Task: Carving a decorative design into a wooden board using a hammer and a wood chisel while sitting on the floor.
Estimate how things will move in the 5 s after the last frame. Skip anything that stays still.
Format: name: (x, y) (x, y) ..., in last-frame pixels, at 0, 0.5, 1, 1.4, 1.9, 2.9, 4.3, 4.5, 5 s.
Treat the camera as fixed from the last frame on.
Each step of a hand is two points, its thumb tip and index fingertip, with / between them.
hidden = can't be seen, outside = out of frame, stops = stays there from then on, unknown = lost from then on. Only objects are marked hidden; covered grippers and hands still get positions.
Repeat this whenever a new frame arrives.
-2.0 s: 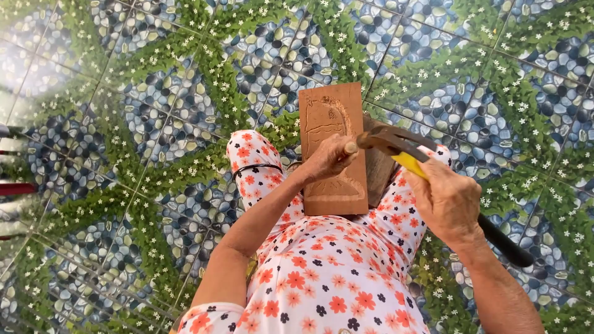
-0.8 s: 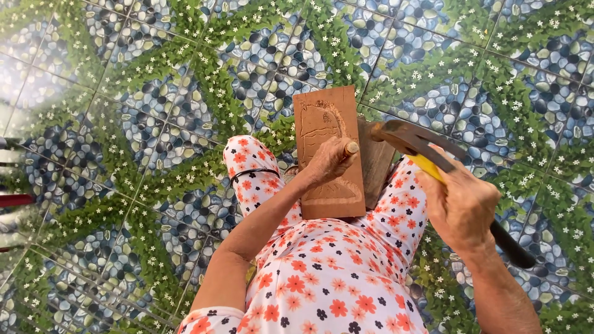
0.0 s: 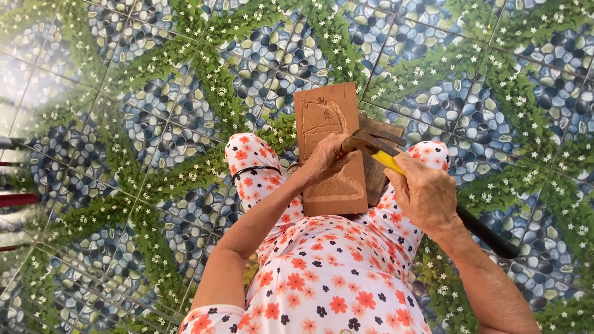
claw hammer with yellow and black handle: (394, 164) (403, 159) (409, 156) (400, 166) (399, 159) (400, 159) (426, 153) (415, 159) (417, 159)
wood chisel with wooden handle: (343, 150) (347, 149) (343, 147) (344, 148) (345, 149) (344, 148) (350, 143) stops
right hand: (388, 170)/(394, 159) (400, 167)/(404, 160) (402, 161)/(413, 142) (393, 168)/(396, 148) (401, 166)/(399, 150) (398, 162)/(400, 151) (421, 161)/(427, 150) (415, 159)/(412, 144) (417, 161)/(414, 153)

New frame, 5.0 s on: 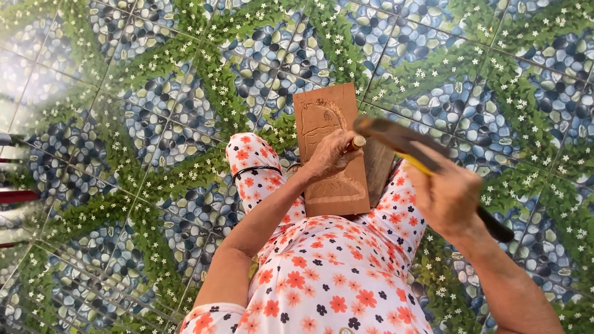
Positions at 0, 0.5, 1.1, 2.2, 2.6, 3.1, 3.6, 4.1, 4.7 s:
claw hammer with yellow and black handle: (417, 161) (419, 157) (418, 162) (395, 154) (390, 164) (391, 155) (408, 160) (408, 165) (411, 167)
wood chisel with wooden handle: (354, 145) (356, 144) (315, 149) (344, 148) (342, 150) (342, 149) (318, 153) (333, 150) (334, 152)
left hand: (360, 151)/(358, 146) (364, 156)/(355, 150) (324, 149)/(324, 150) (357, 152)/(350, 148) (354, 154)/(348, 149) (356, 152)/(349, 149) (328, 155)/(329, 150) (349, 154)/(347, 143) (349, 157)/(347, 147)
right hand: (417, 163)/(414, 155) (416, 164)/(417, 156) (415, 172)/(418, 155) (395, 160)/(399, 150) (389, 169)/(390, 159) (392, 163)/(392, 155) (406, 171)/(407, 154) (405, 174)/(409, 162) (409, 176)/(412, 161)

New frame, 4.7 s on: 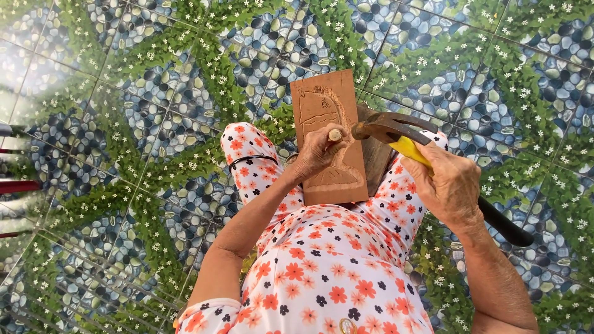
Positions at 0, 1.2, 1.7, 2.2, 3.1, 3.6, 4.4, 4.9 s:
claw hammer with yellow and black handle: (411, 151) (394, 150) (405, 147) (413, 151) (408, 154) (408, 155) (398, 152) (400, 153)
right hand: (409, 160)/(412, 146) (395, 156)/(393, 141) (406, 157)/(408, 144) (407, 159)/(415, 145) (402, 162)/(409, 147) (402, 162)/(408, 147) (393, 154)/(396, 138) (399, 158)/(398, 145)

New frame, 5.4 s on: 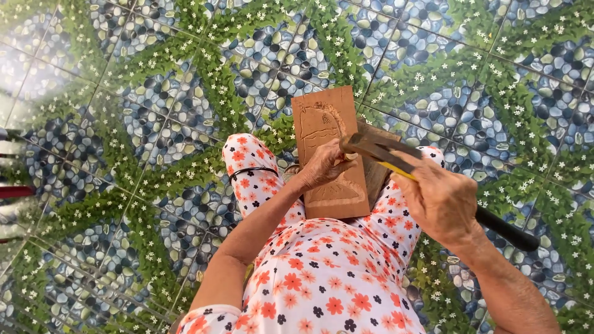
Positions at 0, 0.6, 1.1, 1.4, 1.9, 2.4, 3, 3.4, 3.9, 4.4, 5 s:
claw hammer with yellow and black handle: (402, 171) (405, 171) (410, 167) (410, 174) (403, 173) (411, 177) (416, 171) (414, 162) (419, 176) (409, 180) (385, 198)
wood chisel with wooden handle: (346, 157) (324, 152) (329, 190) (341, 172) (351, 159) (347, 156) (344, 153) (329, 154) (323, 160) (331, 182) (309, 160)
left hand: (357, 161)/(351, 157) (336, 158)/(338, 151) (341, 191)/(339, 183) (349, 171)/(351, 163) (363, 164)/(356, 160) (357, 162)/(354, 153) (356, 162)/(348, 155) (347, 160)/(344, 154) (334, 160)/(336, 157) (342, 186)/(342, 175) (320, 161)/(320, 155)
right hand: (403, 177)/(402, 164) (403, 180)/(405, 168) (406, 177)/(410, 160) (404, 183)/(410, 170) (399, 179)/(401, 166) (408, 183)/(408, 171) (413, 174)/(413, 162) (407, 171)/(412, 157) (410, 181)/(417, 166) (402, 186)/(407, 176) (377, 199)/(376, 198)

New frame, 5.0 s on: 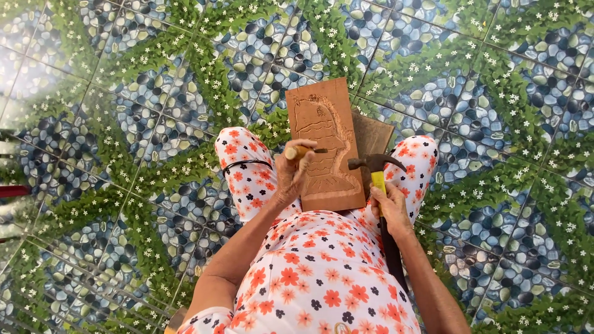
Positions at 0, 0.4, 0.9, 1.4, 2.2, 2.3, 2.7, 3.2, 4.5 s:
claw hammer with yellow and black handle: (380, 187) (360, 198) (354, 182) (363, 187) (371, 187) (381, 178) (386, 165) (381, 176) (382, 169)
wood chisel with wooden handle: (302, 151) (306, 143) (361, 216) (368, 210) hidden hidden hidden hidden (437, 205)
carved wooden board: (325, 146) (325, 146) (325, 146) (325, 146) (324, 146) (324, 144) (323, 145) (324, 148) (337, 151)
left hand: (312, 152)/(312, 146) (317, 142)/(317, 140) (366, 212)/(375, 205) (375, 218)/(387, 216) (308, 191)/(291, 164) (307, 190)/(290, 170) (310, 176)/(303, 168) (312, 176)/(306, 164) (313, 196)/(309, 178)
right hand: (372, 189)/(371, 188) (354, 204)/(356, 206) (350, 208)/(357, 198) (377, 174)/(370, 178) (364, 192)/(378, 183) (377, 178)/(390, 172) (378, 158)/(395, 150) (389, 150)/(389, 146) (383, 179)/(377, 174)

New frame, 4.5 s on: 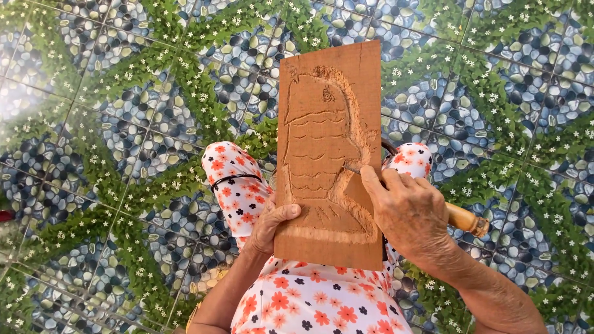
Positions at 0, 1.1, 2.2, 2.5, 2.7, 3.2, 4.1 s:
claw hammer with yellow and black handle: (390, 150) (390, 150) (390, 150) (390, 150) (390, 150) (390, 150) (374, 177)
wood chisel with wooden handle: (429, 206) (419, 205) (363, 199) (350, 195) (346, 195) (343, 196) (281, 163)
carved wooden board: (329, 158) (331, 151) (313, 152) stops
left hand: (307, 204)/(302, 185) (316, 201)/(309, 184) (311, 183)/(300, 175) (315, 195)/(292, 180) (313, 204)/(292, 180) (340, 206)/(352, 200) (283, 161)/(278, 156)
right hand: (375, 183)/(369, 178) (370, 190)/(362, 181) (353, 182)/(354, 167) (342, 180)/(343, 162) (339, 177)/(341, 160) (341, 176)/(343, 169) (364, 186)/(379, 168)

